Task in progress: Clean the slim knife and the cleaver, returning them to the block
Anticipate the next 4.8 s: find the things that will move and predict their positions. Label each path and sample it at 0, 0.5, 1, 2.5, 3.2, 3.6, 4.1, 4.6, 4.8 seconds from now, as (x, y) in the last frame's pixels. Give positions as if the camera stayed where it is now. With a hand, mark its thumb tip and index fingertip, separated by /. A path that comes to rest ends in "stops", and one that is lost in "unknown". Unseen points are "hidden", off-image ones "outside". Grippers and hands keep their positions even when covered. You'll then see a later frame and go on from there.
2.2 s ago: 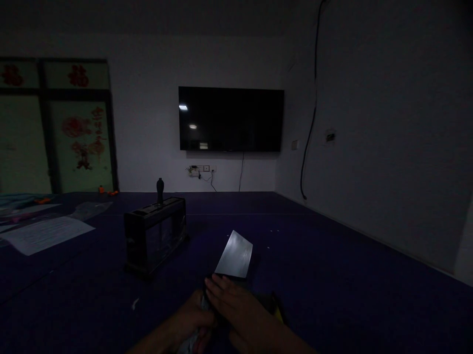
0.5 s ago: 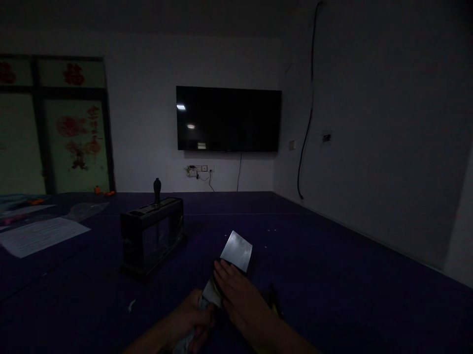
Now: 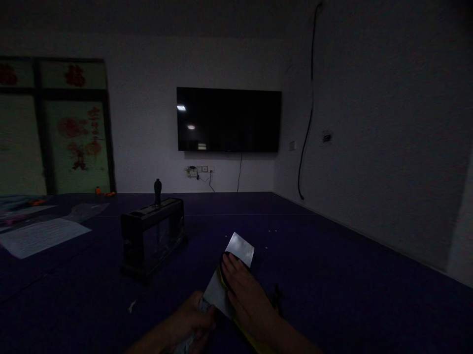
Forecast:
steel cleaver: (221, 281) (222, 283) (225, 284) (227, 286) (229, 287) (224, 284) (227, 285) (223, 282) (228, 286)
yellow and gray cleaning cloth: (239, 310) (239, 310) (247, 316) (250, 313) (254, 313) (246, 307) (252, 312) (248, 309) (252, 315)
left hand: (219, 326)/(212, 321) (218, 326)/(209, 322) (222, 330)/(209, 324) (219, 331)/(211, 321) (219, 337)/(211, 322) (217, 329)/(210, 320) (215, 328)/(211, 316) (217, 328)/(211, 319) (217, 333)/(210, 320)
right hand: (230, 294)/(218, 266) (230, 296)/(217, 267) (235, 283)/(228, 255) (239, 278)/(232, 254) (242, 271)/(238, 248) (233, 281)/(226, 257) (247, 269)/(242, 247) (235, 283)/(226, 257) (237, 272)/(230, 249)

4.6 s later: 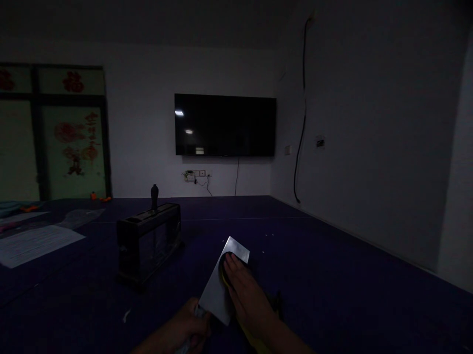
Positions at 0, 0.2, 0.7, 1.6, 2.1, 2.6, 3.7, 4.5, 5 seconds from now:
steel cleaver: (219, 287) (223, 291) (224, 293) (215, 282) (220, 279) (216, 281) (211, 279) (213, 275) (214, 275)
yellow and gray cleaning cloth: (242, 314) (247, 320) (250, 319) (239, 302) (238, 305) (237, 302) (237, 303) (239, 298) (238, 297)
left hand: (212, 334)/(206, 325) (212, 340)/(205, 326) (217, 341)/(204, 332) (211, 325)/(208, 322) (212, 331)/(206, 328) (211, 329)/(207, 322) (208, 315)/(204, 319) (211, 320)/(205, 326) (211, 322)/(205, 329)
right hand: (230, 288)/(222, 262) (232, 277)/(226, 254) (240, 271)/(236, 250) (224, 305)/(209, 278) (221, 308)/(205, 282) (222, 304)/(207, 279) (230, 312)/(206, 293) (230, 327)/(202, 305) (231, 328)/(202, 304)

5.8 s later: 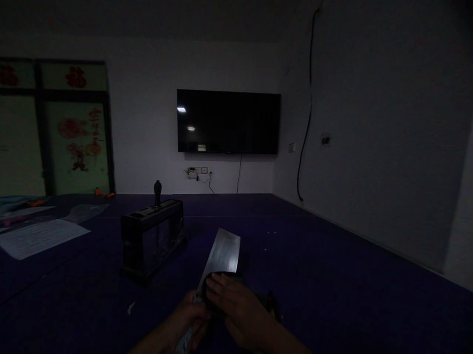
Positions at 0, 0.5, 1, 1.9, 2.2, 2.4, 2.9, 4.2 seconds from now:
steel cleaver: (216, 270) (216, 270) (219, 272) (209, 273) (216, 276) (218, 280) (210, 273) (218, 280)
yellow and gray cleaning cloth: (241, 296) (240, 296) (239, 298) (239, 306) (237, 308) (237, 312) (236, 312) (242, 316)
left hand: (213, 314)/(207, 318) (211, 312)/(205, 321) (213, 315)/(208, 318) (206, 301)/(197, 312) (213, 319)/(210, 316) (217, 321)/(210, 320) (208, 303)/(203, 310) (216, 327)/(206, 323)
right hand: (234, 322)/(204, 295) (231, 319)/(203, 292) (233, 314)/(207, 287) (236, 312)/(210, 289) (234, 307)/(211, 279) (231, 300)/(212, 273) (233, 298)/(216, 270) (239, 290)/(225, 262)

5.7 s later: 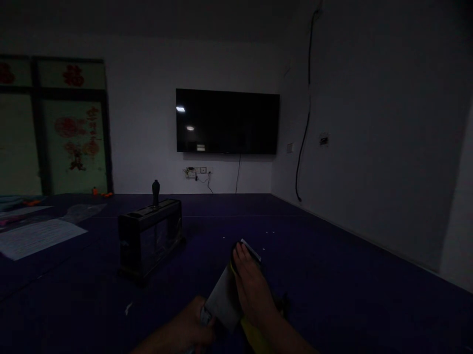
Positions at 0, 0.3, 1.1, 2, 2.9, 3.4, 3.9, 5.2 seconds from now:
steel cleaver: (227, 292) (228, 293) (223, 284) (208, 272) (223, 267) (227, 267) (222, 269) (210, 268)
yellow and gray cleaning cloth: (249, 317) (253, 317) (249, 312) (246, 293) (234, 314) (238, 310) (240, 310) (239, 291)
left hand: (214, 345)/(209, 325) (214, 344)/(209, 324) (214, 334)/(206, 322) (207, 301)/(198, 313) (194, 308)/(204, 299) (215, 310)/(210, 307) (224, 315)/(224, 331) (224, 327)/(217, 317)
right hand: (239, 274)/(232, 250) (244, 268)/(238, 246) (244, 276)/(238, 252) (231, 322)/(215, 305) (221, 294)/(218, 298) (234, 274)/(224, 284) (233, 274)/(226, 288) (223, 314)/(206, 300)

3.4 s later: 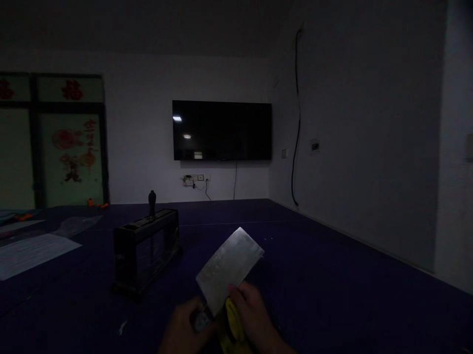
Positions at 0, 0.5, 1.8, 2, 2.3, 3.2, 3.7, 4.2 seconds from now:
steel cleaver: (223, 277) (218, 280) (206, 279) (205, 280) (204, 279) (208, 282) stops
yellow and gray cleaning cloth: (234, 322) (236, 322) (235, 302) (231, 305) (232, 307) (231, 301) (237, 302) (238, 303)
left hand: (212, 324)/(206, 321) (220, 328)/(221, 345) (221, 341)/(214, 331) (223, 343)/(218, 326) (217, 342)/(214, 317) outside/(211, 332) outside/(217, 333) outside/(212, 335)
right hand: (229, 284)/(220, 295) (229, 284)/(222, 299) (219, 327)/(202, 313) (211, 340)/(196, 323) (208, 343)/(194, 323) (230, 312)/(205, 295) (218, 320)/(203, 313) (216, 322)/(204, 314)

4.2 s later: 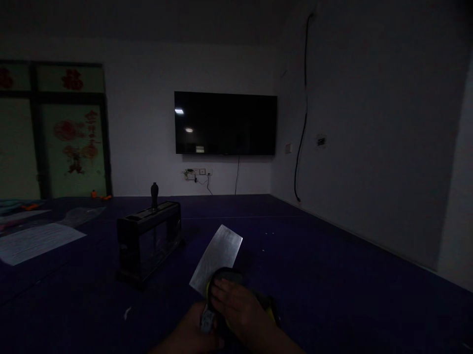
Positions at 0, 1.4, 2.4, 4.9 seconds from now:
steel cleaver: (213, 271) (223, 281) (221, 277) (221, 276)
yellow and gray cleaning cloth: (241, 294) (250, 304) (248, 301) (245, 289)
left hand: (223, 351)/(215, 324) outside/(215, 337) (216, 353)/(213, 333) (226, 340)/(217, 332)
right hand: (219, 311)/(208, 303) (259, 272)/(243, 253) (252, 282)/(235, 264) (255, 272)/(243, 254)

